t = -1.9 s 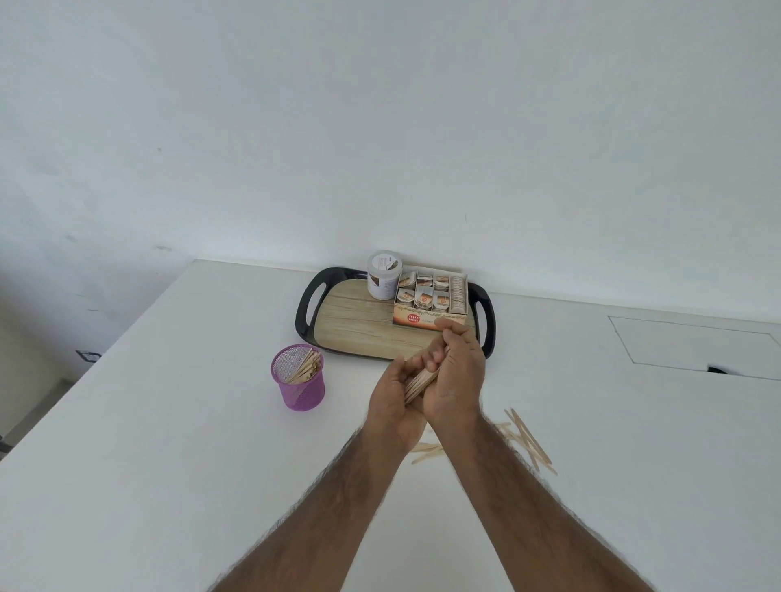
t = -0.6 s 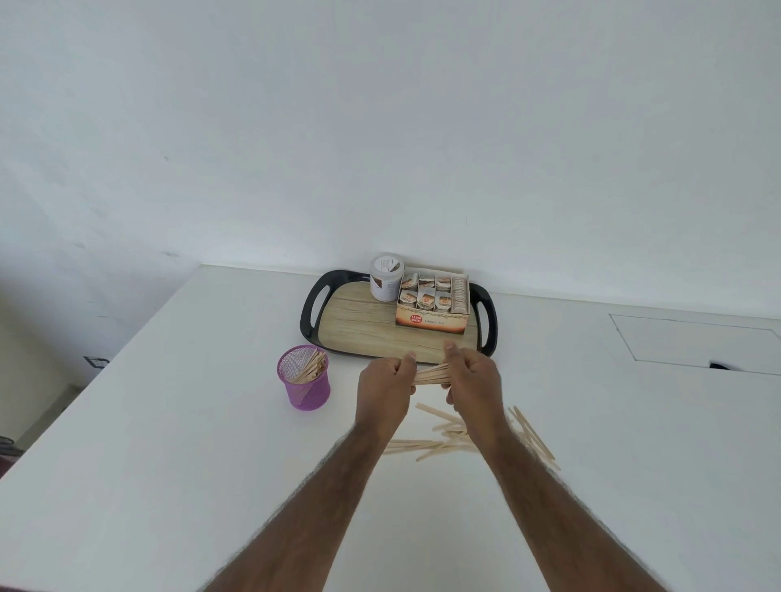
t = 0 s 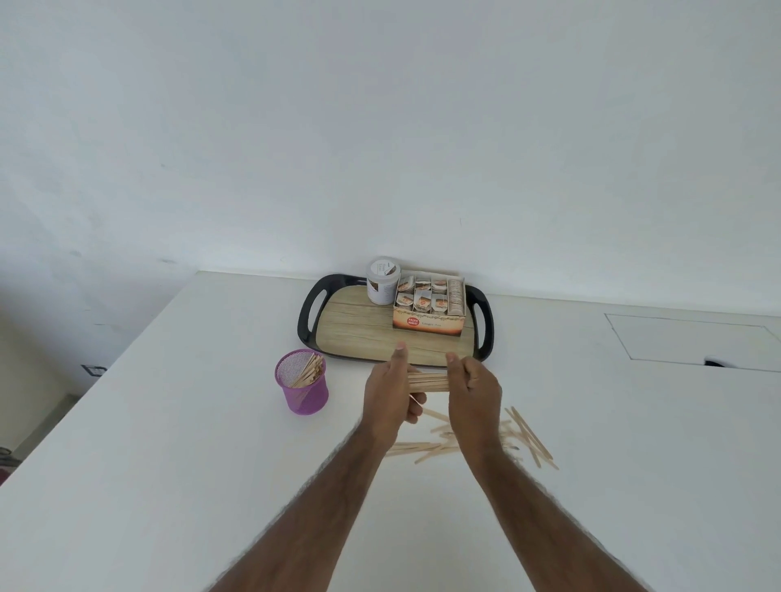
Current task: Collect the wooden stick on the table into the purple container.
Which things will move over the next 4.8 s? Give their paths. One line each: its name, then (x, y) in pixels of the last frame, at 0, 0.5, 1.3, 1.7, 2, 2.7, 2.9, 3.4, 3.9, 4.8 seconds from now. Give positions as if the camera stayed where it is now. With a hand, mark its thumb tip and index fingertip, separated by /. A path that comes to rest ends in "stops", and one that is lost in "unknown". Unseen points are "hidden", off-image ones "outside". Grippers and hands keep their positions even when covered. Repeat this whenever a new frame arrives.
bundle of wooden sticks: (428, 382) (414, 384) (383, 370) (315, 344) (300, 359) (307, 364) hidden hidden hidden hidden
bundle of wooden sticks: (448, 437) (448, 437) (448, 437) (448, 437) (448, 437) (448, 437) (448, 437) (465, 436) (432, 441) (431, 455)
left hand: (404, 346)/(425, 380) (384, 353)/(382, 388) (340, 427)/(338, 418) (345, 447)/(337, 419) (344, 446)/(336, 419) (362, 459)/(351, 436) (376, 466)/(367, 443) (364, 447)/(369, 447) (408, 443)/(411, 439) (389, 473)/(361, 425)
right hand: (450, 356)/(449, 384) (431, 378)/(427, 375) (401, 362)/(396, 356) (329, 329)/(318, 334) (309, 344)/(301, 347) (447, 369)/(439, 372) (520, 422)/(515, 416) (533, 426)/(523, 424) (465, 422)/(461, 422) (469, 484)/(464, 446)

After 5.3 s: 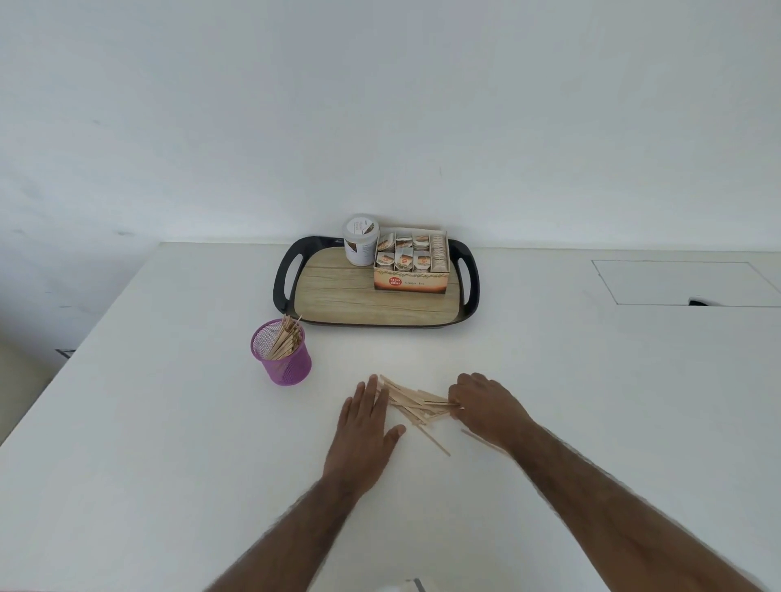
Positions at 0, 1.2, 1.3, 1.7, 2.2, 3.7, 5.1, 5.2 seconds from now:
bundle of wooden sticks: (419, 405) (421, 408) (424, 408) (411, 406) (407, 402) (400, 396) (433, 322) (434, 320)
left hand: (397, 422)/(385, 379) (388, 420)/(376, 375) (395, 422)/(384, 376) (407, 419)/(396, 381) (411, 417)/(399, 370) (396, 391)/(397, 394) (373, 349)/(424, 345) (372, 340)/(424, 333)
right hand: (455, 407)/(454, 403) (453, 434)/(457, 394) (447, 439)/(453, 398) (421, 409)/(428, 385) (421, 421)/(425, 381) (419, 396)/(414, 392) (423, 273)/(433, 301) (418, 278)/(424, 300)

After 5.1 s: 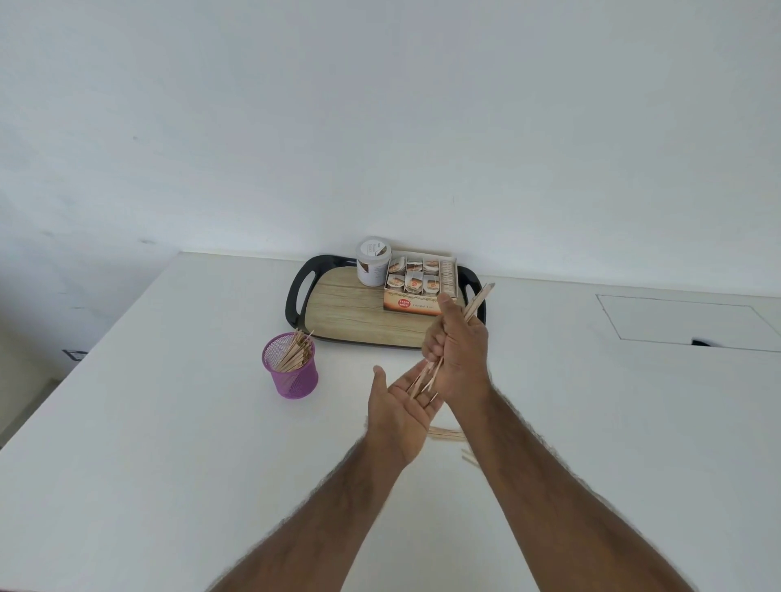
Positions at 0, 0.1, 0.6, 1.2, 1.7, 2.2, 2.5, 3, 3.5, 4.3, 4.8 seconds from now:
bundle of wooden sticks: (451, 341) (451, 339) (427, 347) (415, 361) (416, 358) (432, 349) (429, 346) (426, 355) (422, 357) (416, 358) (399, 366)
left hand: (381, 367)/(431, 367) (382, 358)/(432, 354) (389, 340)/(416, 330) (384, 347)/(411, 347) (381, 345)/(395, 343) (413, 341)/(426, 358) (406, 327)/(415, 360) (410, 326)/(410, 360) (402, 325)/(424, 355) (399, 332)/(403, 367) (351, 376)/(362, 382)
right hand: (436, 296)/(443, 323) (430, 301)/(435, 322) (397, 314)/(400, 324) (438, 295)/(411, 334) (453, 304)/(423, 321) (458, 292)/(443, 315) (446, 308)/(424, 339) (433, 331)/(441, 355) (438, 329)/(444, 358) (429, 360)/(426, 351) (426, 360)/(420, 354)

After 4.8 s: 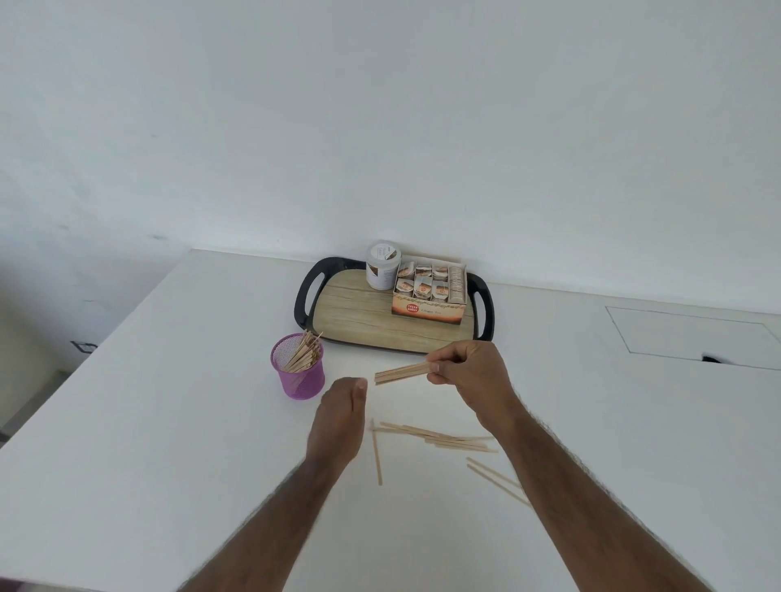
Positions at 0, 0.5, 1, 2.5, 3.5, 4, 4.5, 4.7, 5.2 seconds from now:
bundle of wooden sticks: (408, 371) (314, 331) (293, 349) hidden hidden hidden hidden hidden hidden
bundle of wooden sticks: (442, 438) (442, 438) (442, 438) (426, 441) (416, 439) stops
left hand: (359, 380)/(369, 386) (354, 423)/(349, 394) (355, 422)/(349, 397) (427, 462)/(413, 396) (414, 449)/(413, 402) (413, 435)/(407, 433) (407, 438)/(400, 438) (407, 437)/(400, 439) (408, 433)/(405, 434)
right hand: (434, 367)/(429, 360) (332, 316)/(321, 316) (304, 331)/(295, 334) (458, 446)/(454, 450) (425, 459)/(437, 432) (429, 440)/(434, 438) (423, 432)/(426, 440) (424, 434)/(427, 443) (434, 434)/(431, 443)

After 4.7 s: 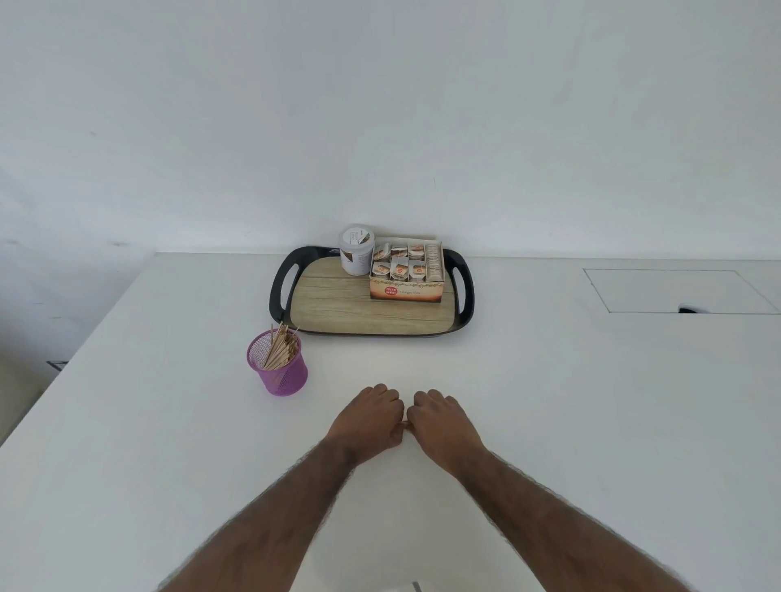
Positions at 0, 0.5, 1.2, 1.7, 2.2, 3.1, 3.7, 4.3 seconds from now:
bundle of wooden sticks: (405, 425) (402, 422) (411, 379) (403, 385) (418, 418) (417, 422) (409, 389) (423, 340)
left hand: (395, 421)/(389, 423) (395, 417)/(393, 417) (395, 361)/(401, 372) (366, 338)/(408, 357) (338, 370)/(381, 383) (333, 380)/(376, 391) (368, 346)/(407, 357) (365, 349)/(422, 342)
right hand: (412, 416)/(416, 424) (422, 414)/(420, 424) (410, 389)/(426, 391) (403, 392)/(409, 402) (426, 419)/(427, 418) (430, 426)/(431, 424) (399, 378)/(400, 393) (419, 296)/(414, 331)

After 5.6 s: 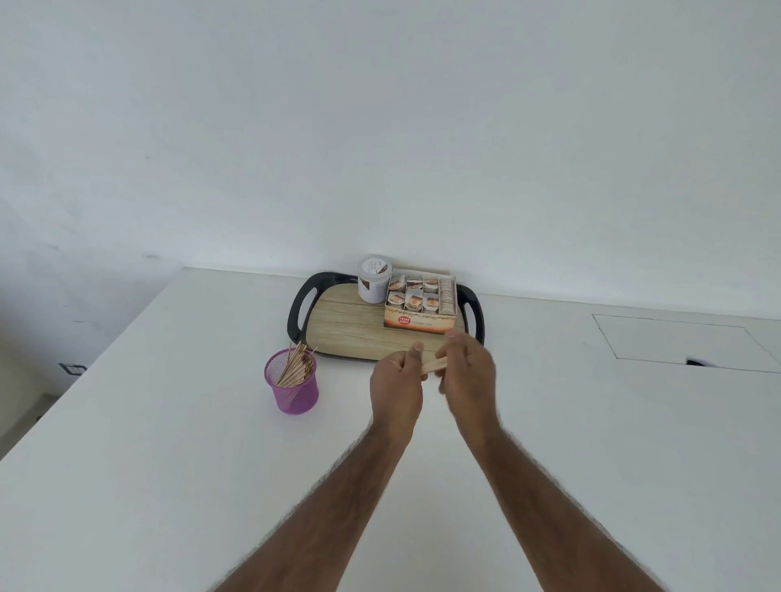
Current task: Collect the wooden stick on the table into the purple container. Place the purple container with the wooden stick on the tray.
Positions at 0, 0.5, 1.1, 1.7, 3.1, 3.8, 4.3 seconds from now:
purple mesh container: (292, 382) (292, 382) (292, 382) (292, 382) (292, 382) (303, 371) (327, 363)
bundle of wooden sticks: (433, 364) (422, 367) (415, 383) (356, 353) hidden hidden hidden
left hand: (412, 343)/(427, 370) (406, 344)/(414, 373) (391, 356)/(393, 392) (382, 443)/(368, 407) (345, 433)/(334, 416) (309, 403)/(291, 361) (327, 410)/(306, 354)
right hand: (453, 335)/(441, 354) (436, 350)/(429, 368) (431, 383)/(430, 382) (382, 341)/(379, 345) (331, 332)/(322, 327) (287, 387)/(314, 352) (302, 393)/(326, 351)

